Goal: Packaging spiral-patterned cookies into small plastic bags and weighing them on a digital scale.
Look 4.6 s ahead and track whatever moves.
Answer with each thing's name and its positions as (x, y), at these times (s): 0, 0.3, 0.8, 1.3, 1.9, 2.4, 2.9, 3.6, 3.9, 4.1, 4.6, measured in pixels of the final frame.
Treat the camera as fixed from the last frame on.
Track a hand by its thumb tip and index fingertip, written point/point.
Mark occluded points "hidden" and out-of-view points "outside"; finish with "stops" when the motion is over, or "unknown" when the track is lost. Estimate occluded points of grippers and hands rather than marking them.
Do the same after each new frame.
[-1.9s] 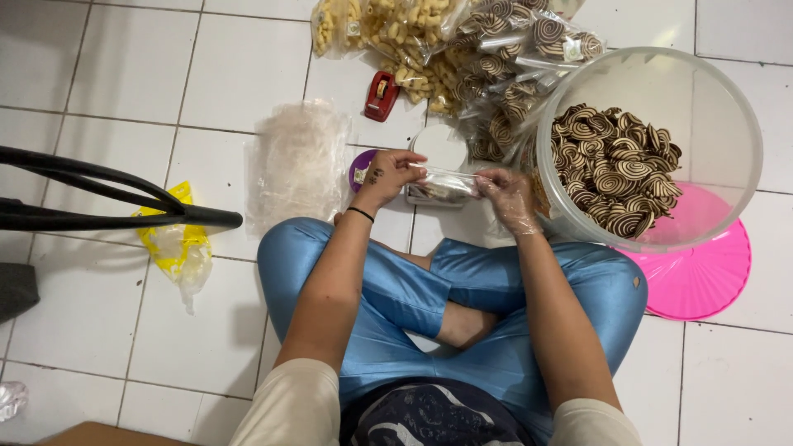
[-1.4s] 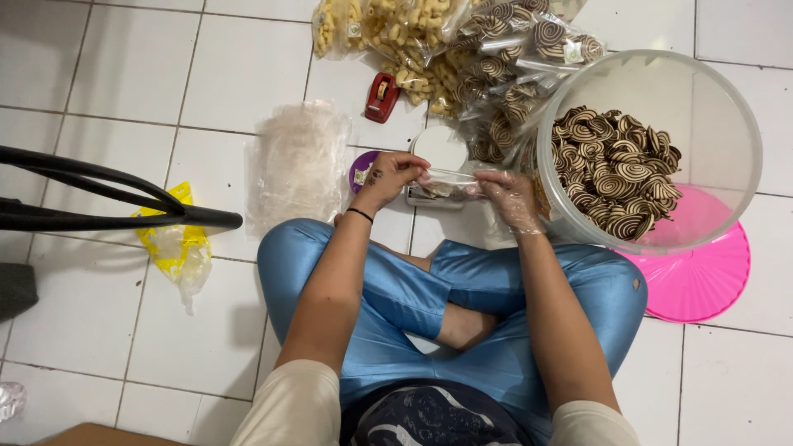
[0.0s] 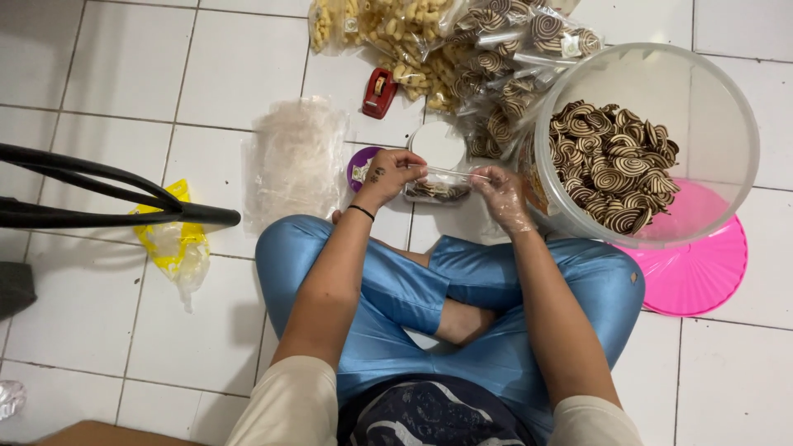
left hand: (426, 173)/(429, 163) (421, 168)/(427, 161) (423, 176)/(428, 161) (420, 172)/(429, 169) (417, 172)/(419, 164) (379, 147)/(372, 150) (381, 108)/(370, 105) (374, 111)/(375, 116) (373, 119)/(373, 119) (374, 129)/(371, 129) (366, 134)/(368, 137)
right hand: (472, 180)/(473, 172) (471, 178)/(471, 171) (470, 184)/(471, 168) (470, 184)/(464, 175) (452, 182)/(452, 179) (464, 176)/(463, 175) (457, 180)/(457, 180) stops

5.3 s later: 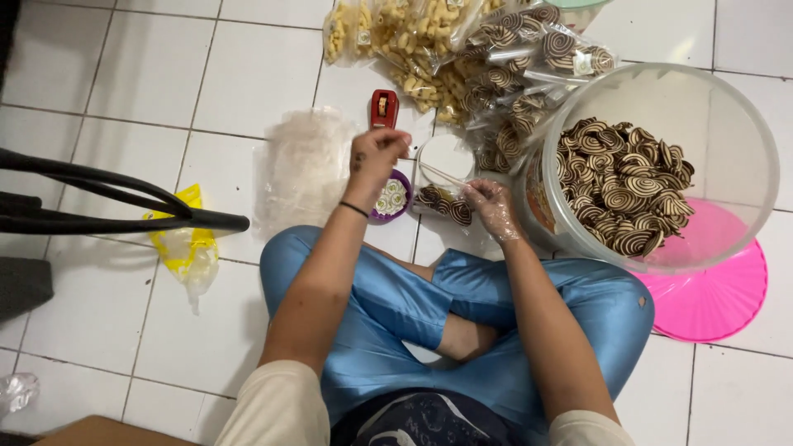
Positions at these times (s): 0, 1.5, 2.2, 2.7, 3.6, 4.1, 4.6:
clear plastic bag of spiral cookies: (445, 196) (455, 201) (454, 209) (453, 211) (472, 87) (531, 37) (536, 22)
left hand: (408, 141)/(408, 136) (447, 188)/(440, 175) (447, 196)/(449, 196) (446, 198)/(446, 202) (441, 90)/(438, 91) (512, 67)/(523, 55) (458, 263)/(453, 264)
right hand: (463, 190)/(464, 190) (462, 195)/(462, 188) (464, 199)/(465, 194) stops

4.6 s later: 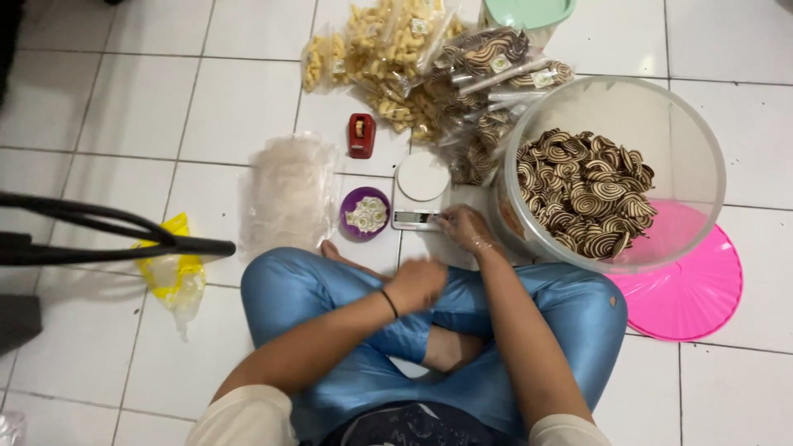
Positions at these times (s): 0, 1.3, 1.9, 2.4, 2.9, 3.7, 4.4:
small clear plastic bag: hidden hidden (289, 180) (337, 135) (464, 217) (449, 225) (448, 223)
left hand: (437, 282)/(431, 283) (298, 227)/(297, 194) (293, 189)/(292, 172) (331, 184)/(334, 159) (408, 169)/(375, 150) (453, 242)/(440, 221) (442, 225)/(439, 202)
right hand: (441, 224)/(444, 220) (448, 228)/(455, 222) (444, 219)/(449, 213) (419, 200)/(414, 182) (473, 201)/(475, 200) (455, 216)/(466, 230) (453, 224)/(461, 224)

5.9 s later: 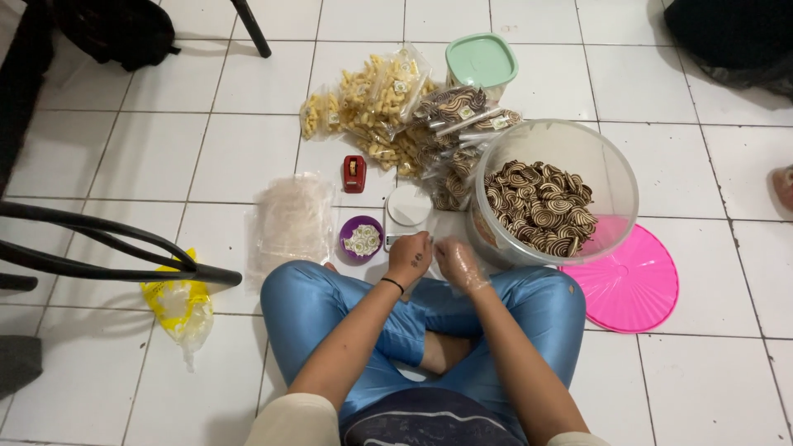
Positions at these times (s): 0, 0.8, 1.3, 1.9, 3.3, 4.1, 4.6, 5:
small clear plastic bag: (436, 243) (438, 248) (421, 216) (428, 242) (428, 243) (424, 222) (425, 217) (425, 215)
left hand: (424, 239)/(425, 245) (431, 245)/(435, 242) (426, 218)/(406, 197) (414, 232)/(416, 233) (408, 225)/(420, 229) (401, 211)/(409, 218) stops
right hand: (438, 253)/(436, 252) (434, 262)/(435, 260) (436, 259)/(437, 215) (435, 249)/(427, 236) (428, 254)/(418, 233) (482, 217)/(469, 200) (470, 226)/(476, 186) (478, 235)/(481, 218)

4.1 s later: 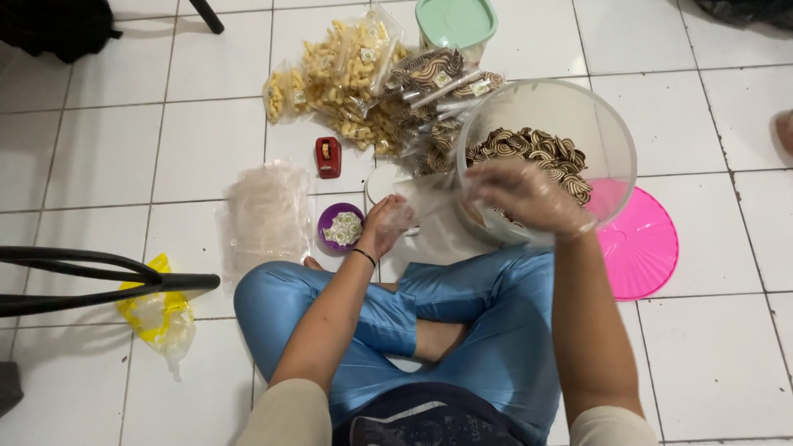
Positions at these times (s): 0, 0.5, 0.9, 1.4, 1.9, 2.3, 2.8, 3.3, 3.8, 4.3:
small clear plastic bag: (419, 202) (420, 196) (419, 195) (423, 179) (477, 143) (515, 124) (510, 127) (511, 127) (493, 118) (409, 136)
handful of spiral cookies: hidden hidden hidden (499, 183) (534, 143) (651, 76) (573, 107) (501, 148) (459, 126) (388, 164)
left hand: (393, 192)/(403, 199) (391, 191)/(398, 197) (391, 189)/(398, 197) (393, 185)/(406, 191) (442, 140)/(449, 145) (463, 132)/(470, 135) (474, 134)/(488, 142) (475, 120)/(491, 129) (460, 127)/(458, 127) (379, 154)/(374, 149)
right hand: (477, 198)/(462, 181) (467, 203)/(471, 159) (476, 212)/(479, 192) (489, 202)/(493, 185) (522, 161)/(527, 154) (634, 105)/(641, 76) (583, 109)/(575, 111) (558, 95)/(555, 76) (503, 149)/(532, 94) (438, 145)/(437, 149)

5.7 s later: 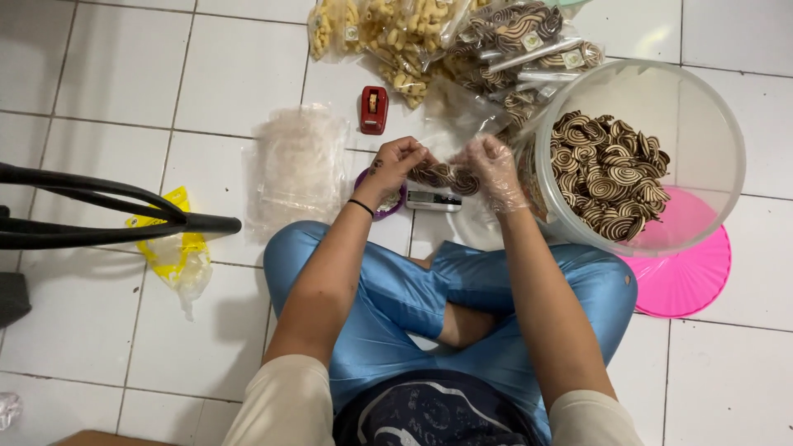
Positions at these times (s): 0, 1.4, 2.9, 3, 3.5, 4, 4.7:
left hand: (429, 151)/(430, 158) (397, 135)/(407, 149) (414, 175)/(411, 174) (413, 176)/(411, 175) (417, 177)/(414, 176) (417, 182)/(414, 181) (424, 146)/(420, 168)
right hand: (462, 139)/(470, 150) (455, 154)/(459, 153) (469, 219)/(465, 211) (469, 216)/(467, 210) (464, 189)/(462, 168) (458, 191)/(471, 193) (451, 193)/(448, 178)

